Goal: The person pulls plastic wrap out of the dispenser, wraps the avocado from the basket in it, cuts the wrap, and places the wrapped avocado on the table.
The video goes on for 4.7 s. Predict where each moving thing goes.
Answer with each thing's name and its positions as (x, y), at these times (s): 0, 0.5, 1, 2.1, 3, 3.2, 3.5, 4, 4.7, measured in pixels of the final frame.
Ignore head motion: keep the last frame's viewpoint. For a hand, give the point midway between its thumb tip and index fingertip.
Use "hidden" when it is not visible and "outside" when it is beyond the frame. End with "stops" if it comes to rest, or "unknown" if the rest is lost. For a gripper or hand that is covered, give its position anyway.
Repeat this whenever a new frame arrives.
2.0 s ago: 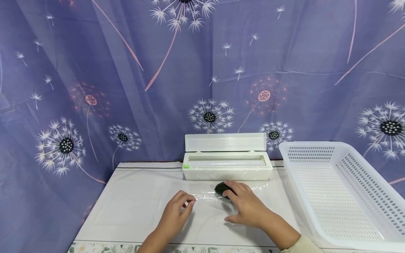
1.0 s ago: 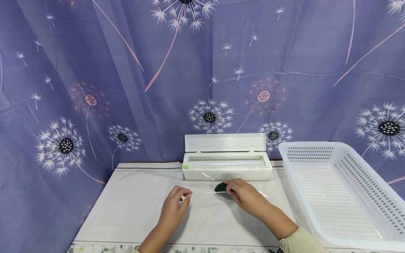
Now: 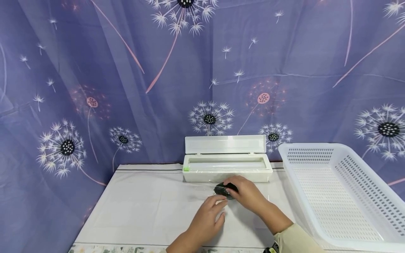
left hand: (228, 207) (230, 200) (229, 199) (229, 192) (229, 188) (229, 187) (229, 186) (229, 185) (228, 183)
right hand: (227, 187) (228, 184) (228, 186) (231, 197) (230, 194) (230, 193) (230, 193) (231, 191) (232, 186)

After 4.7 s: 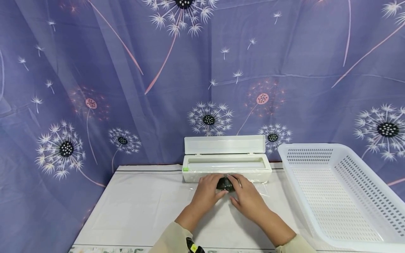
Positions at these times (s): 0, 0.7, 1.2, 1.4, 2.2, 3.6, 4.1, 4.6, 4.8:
dark green avocado: (225, 184) (226, 182) (226, 178) (226, 177) (228, 171) (227, 166) (228, 163) stops
clear plastic wrap sheet: (226, 181) (226, 179) (226, 177) (226, 176) (228, 171) (228, 166) (228, 164) stops
left hand: (228, 183) (228, 180) (227, 174) (226, 171) (230, 172) (224, 165) (224, 163) stops
right hand: (231, 187) (232, 182) (232, 179) (232, 177) (233, 168) (234, 164) (235, 162) stops

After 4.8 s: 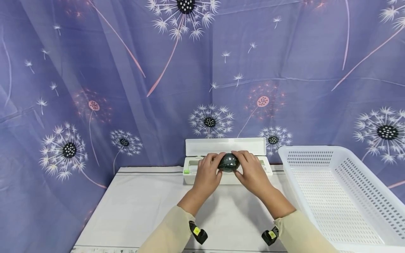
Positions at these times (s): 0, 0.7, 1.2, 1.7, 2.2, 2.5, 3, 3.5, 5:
dark green avocado: (229, 162) (229, 161) (229, 160) (230, 159) (231, 157) (231, 158) (232, 159) (233, 164) (234, 192)
clear plastic wrap sheet: (229, 164) (229, 162) (229, 161) (230, 160) (231, 160) (231, 160) (232, 160) (233, 165) (233, 185)
left hand: (225, 162) (226, 160) (226, 159) (226, 157) (227, 156) (227, 156) (228, 158) (229, 163) (230, 191)
right hand: (236, 161) (236, 160) (237, 158) (238, 158) (238, 157) (239, 156) (240, 158) (241, 163) (242, 190)

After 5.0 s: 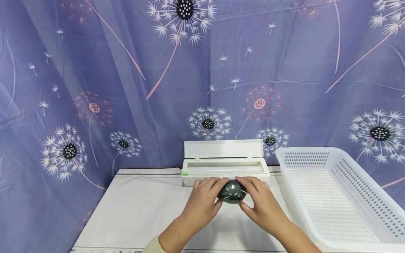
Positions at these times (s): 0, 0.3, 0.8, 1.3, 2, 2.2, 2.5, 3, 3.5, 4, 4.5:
dark green avocado: (232, 192) (231, 198) (231, 200) (230, 202) (230, 201) (230, 201) (231, 201) (231, 199) (230, 196) (230, 192) (229, 190)
left hand: (228, 190) (228, 196) (228, 199) (227, 200) (234, 203) (233, 201) (233, 202) (233, 200) (231, 196) (230, 193) (229, 190)
right hand: (240, 189) (239, 196) (238, 200) (237, 202) (236, 203) (236, 202) (236, 200) (235, 200) (234, 196) (236, 192) (234, 192)

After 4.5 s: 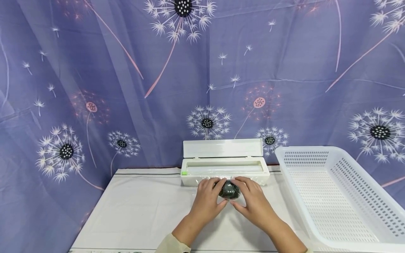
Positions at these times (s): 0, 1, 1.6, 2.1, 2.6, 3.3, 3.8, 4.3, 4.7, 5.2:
dark green avocado: (228, 190) (228, 185) (228, 182) (227, 180) (228, 177) (228, 175) (228, 169) (228, 166) (228, 162) (228, 161)
clear plastic wrap sheet: (228, 184) (228, 181) (228, 179) (227, 178) (228, 176) (228, 174) (228, 169) (228, 166) (228, 163) (228, 162)
left hand: (229, 190) (229, 187) (229, 182) (228, 180) (226, 178) (225, 174) (225, 168) (225, 165) (224, 162) (225, 161)
right hand: (233, 192) (234, 186) (232, 185) (232, 183) (233, 179) (235, 175) (235, 170) (234, 166) (234, 163) (235, 162)

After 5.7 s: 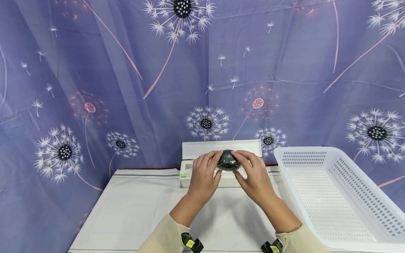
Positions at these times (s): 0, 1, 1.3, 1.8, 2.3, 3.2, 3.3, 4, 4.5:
dark green avocado: (228, 160) (231, 160) (231, 163) (232, 172) (232, 187) (231, 197) (230, 198) stops
clear plastic wrap sheet: (228, 162) (231, 162) (231, 165) (231, 172) (231, 183) (229, 189) stops
left hand: (224, 161) (225, 160) (226, 162) (228, 172) (229, 186) (229, 197) (229, 198) (228, 200) (227, 201)
right hand: (236, 163) (238, 163) (239, 166) (240, 176) (239, 187) (239, 198) (238, 198) (232, 204) (233, 203)

